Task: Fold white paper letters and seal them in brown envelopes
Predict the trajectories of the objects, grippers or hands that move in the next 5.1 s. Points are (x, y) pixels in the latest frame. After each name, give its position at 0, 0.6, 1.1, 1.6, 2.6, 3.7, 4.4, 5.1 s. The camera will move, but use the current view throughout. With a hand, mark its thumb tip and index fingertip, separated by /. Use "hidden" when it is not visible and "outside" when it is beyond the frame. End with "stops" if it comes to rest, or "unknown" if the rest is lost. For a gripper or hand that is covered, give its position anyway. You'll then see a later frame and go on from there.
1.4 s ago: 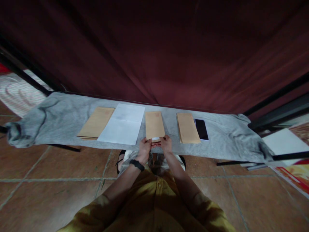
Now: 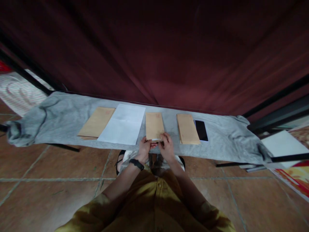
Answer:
left hand: (153, 140)/(153, 137) (152, 141)/(152, 138) (151, 140)/(148, 137) (149, 142)/(151, 139) (155, 150)/(157, 142) (152, 152)/(151, 141) (152, 154)/(148, 141) (152, 151)/(155, 140)
right hand: (161, 143)/(160, 135) (160, 145)/(157, 140) (158, 143)/(156, 142) (159, 141)/(158, 142) (160, 140)/(159, 139) (155, 150)/(155, 141) (161, 149)/(161, 140) (155, 147)/(156, 139)

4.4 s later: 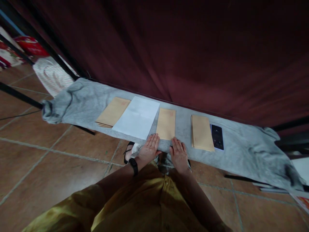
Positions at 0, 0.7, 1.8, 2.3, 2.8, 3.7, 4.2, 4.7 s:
left hand: (161, 151)/(159, 138) (161, 148)/(166, 138) (164, 150)/(164, 139) (161, 149)/(163, 138) (159, 149)/(162, 138) (159, 149)/(161, 138) (159, 138)/(159, 132) (165, 136)/(165, 131)
right hand: (171, 148)/(172, 140) (166, 146)/(167, 137) (167, 147)/(168, 139) (165, 147)/(167, 138) (165, 147)/(166, 138) (164, 147)/(166, 139) (166, 147)/(168, 138) (167, 142)/(169, 137)

